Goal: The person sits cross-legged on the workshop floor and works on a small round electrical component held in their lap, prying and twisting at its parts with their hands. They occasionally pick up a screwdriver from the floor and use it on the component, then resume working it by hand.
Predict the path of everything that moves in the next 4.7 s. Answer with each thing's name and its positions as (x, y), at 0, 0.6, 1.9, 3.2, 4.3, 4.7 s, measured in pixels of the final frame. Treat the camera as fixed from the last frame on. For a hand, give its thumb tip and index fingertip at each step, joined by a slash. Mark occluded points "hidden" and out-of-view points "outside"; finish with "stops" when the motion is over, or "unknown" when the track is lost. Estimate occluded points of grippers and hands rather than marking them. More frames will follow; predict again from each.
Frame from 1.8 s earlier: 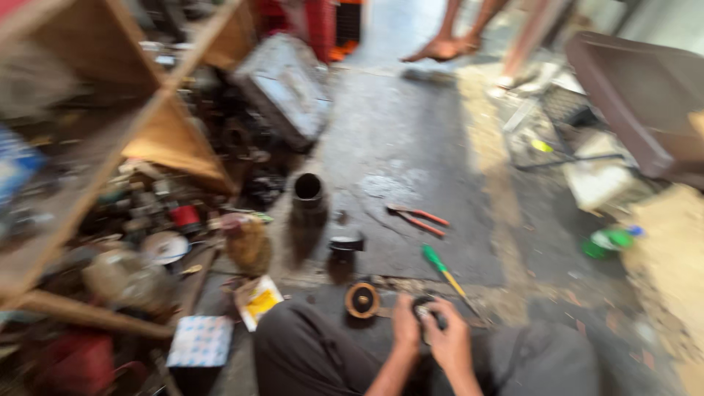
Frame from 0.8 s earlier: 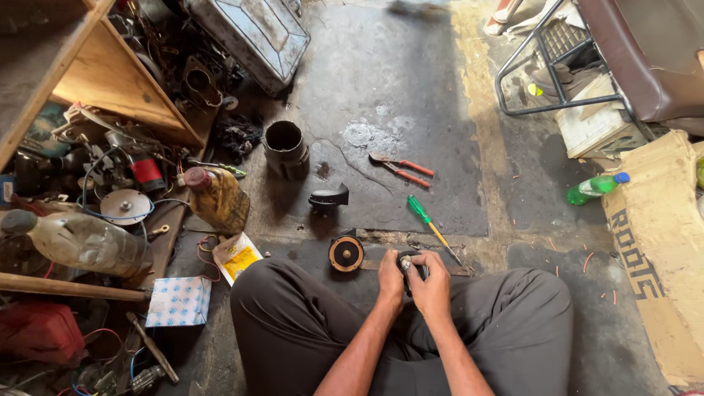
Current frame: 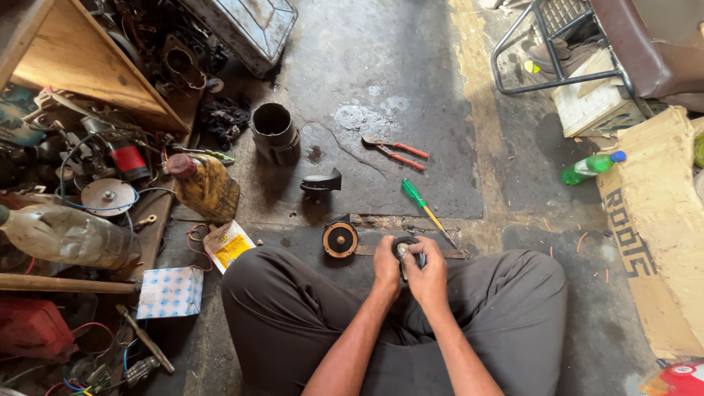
left hand: (388, 235)/(401, 238) (388, 234)/(399, 239) (383, 228)/(398, 227) (394, 222)/(395, 218) (384, 230)/(400, 233) (383, 232)/(398, 237)
right hand: (405, 253)/(412, 249) (408, 248)/(415, 247) (400, 247)/(407, 243) (397, 238)/(403, 237) (402, 247)/(410, 244) (403, 248)/(410, 245)

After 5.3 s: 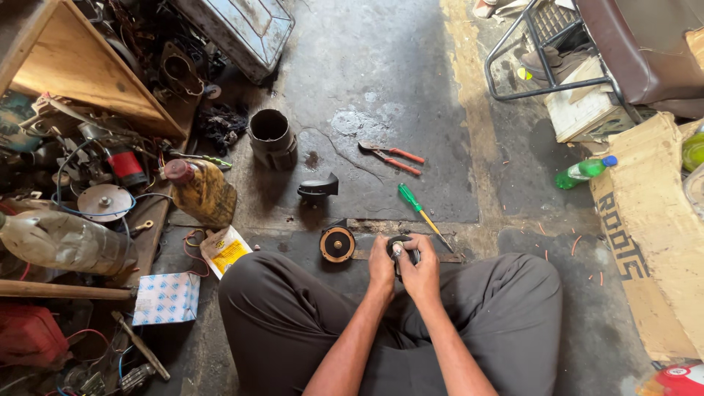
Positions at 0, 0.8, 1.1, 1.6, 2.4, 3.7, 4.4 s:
small beige sandpaper strip: (397, 251) (395, 259) (397, 253) (399, 260) (401, 257) (417, 259) (406, 251)
left hand: (383, 235)/(395, 241) (377, 236)/(392, 237) (382, 237)/(395, 241) (382, 239)/(396, 242) (387, 239)/(398, 244) (386, 231)/(394, 234) (396, 243)/(402, 244)
right hand: (400, 251)/(406, 247) (397, 253)/(404, 249) (400, 252)/(407, 247) (399, 254)/(404, 251) (401, 253)/(409, 251) (418, 247)/(424, 243) (408, 252)/(415, 249)

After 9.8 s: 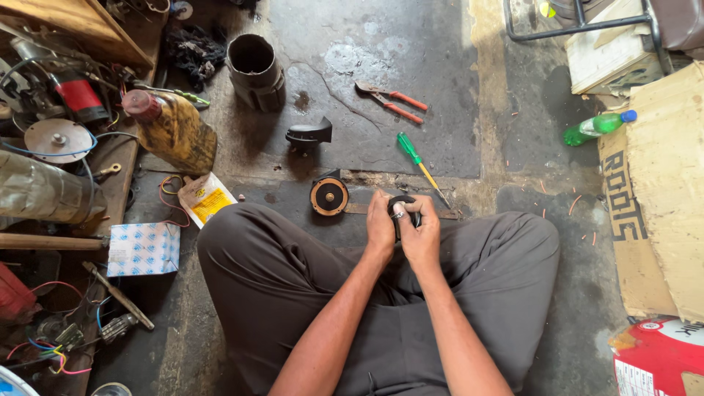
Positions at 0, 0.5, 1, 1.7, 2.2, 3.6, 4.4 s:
round black horn housing: (403, 212) (406, 211) (408, 215) (408, 214) (407, 215) (415, 214) (414, 221)
small beige sandpaper strip: (399, 210) (399, 210) (403, 213) (403, 212) (401, 213) (449, 216) (448, 224)
left hand: (383, 196)/(391, 204) (385, 198)/(392, 206) (387, 200)/(394, 207) (387, 201)/(395, 209) (386, 199)/(394, 208) (389, 194)/(403, 200) (388, 198)/(407, 200)
right hand: (398, 210)/(407, 211) (400, 214)/(408, 214) (400, 212)/(408, 214) (401, 214)/(409, 216) (400, 214)/(409, 215) (455, 200)/(456, 198) (451, 208)/(452, 204)

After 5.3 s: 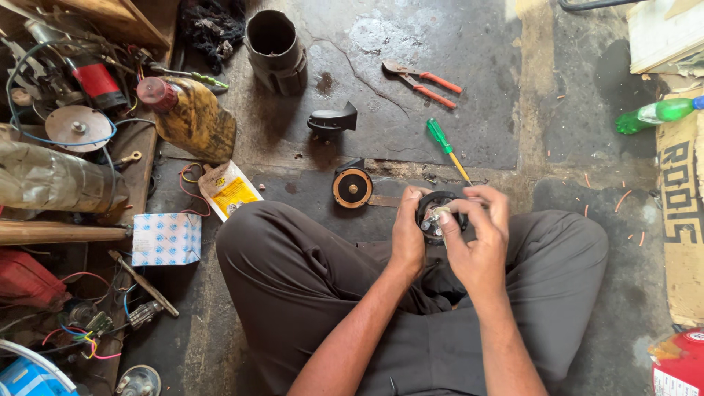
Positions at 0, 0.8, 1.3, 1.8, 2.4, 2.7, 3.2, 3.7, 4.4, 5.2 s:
round black horn housing: (441, 217) (438, 216) (440, 218) (438, 222) (437, 222) (436, 222) (429, 223) stops
small beige sandpaper strip: (442, 216) (431, 214) (431, 217) (434, 234) (431, 234) (429, 233) (427, 237) stops
left hand: (414, 196)/(431, 200) (416, 199)/(422, 209) (419, 198)/(426, 207) (420, 204)/(425, 214) (417, 206)/(423, 216) (415, 204)/(422, 214) (411, 206)/(418, 215) stops
right hand: (443, 214)/(453, 207) (433, 214)/(442, 212) (431, 217)/(459, 207) (428, 218)/(435, 200) (426, 219)/(430, 201) (426, 215)/(430, 199) (420, 224)/(421, 203) stops

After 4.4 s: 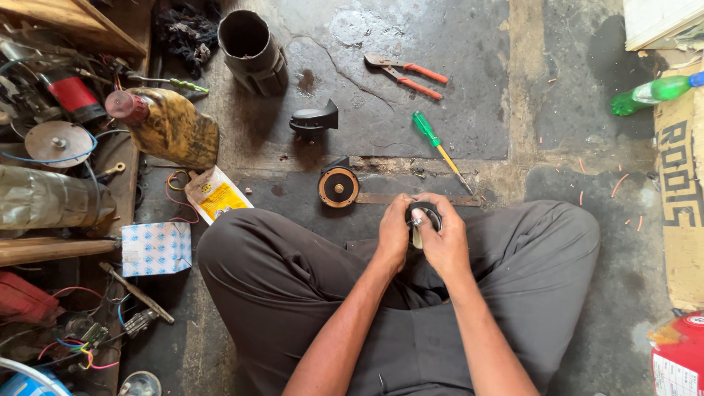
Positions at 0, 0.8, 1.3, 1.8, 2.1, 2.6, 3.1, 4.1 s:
round black horn housing: (422, 221) (422, 220) (421, 218) (425, 223) (424, 223) (423, 221) (414, 208) (413, 185)
small beige sandpaper strip: (417, 232) (415, 231) (413, 238) (418, 231) (418, 232) (416, 237) (437, 231) (447, 191)
left hand: (402, 201)/(409, 212) (402, 201)/(409, 212) (400, 200)/(408, 208) (404, 202)/(412, 213) (403, 203)/(410, 214) (402, 203)/(410, 213) (390, 189)/(403, 197) (401, 159)/(407, 175)
right hand: (416, 215)/(418, 197) (413, 214)/(415, 199) (412, 222)/(415, 201) (412, 215)/(418, 203) (412, 217)/(419, 205) (410, 221)/(414, 204) (433, 218)/(443, 205) (454, 214)/(459, 197)

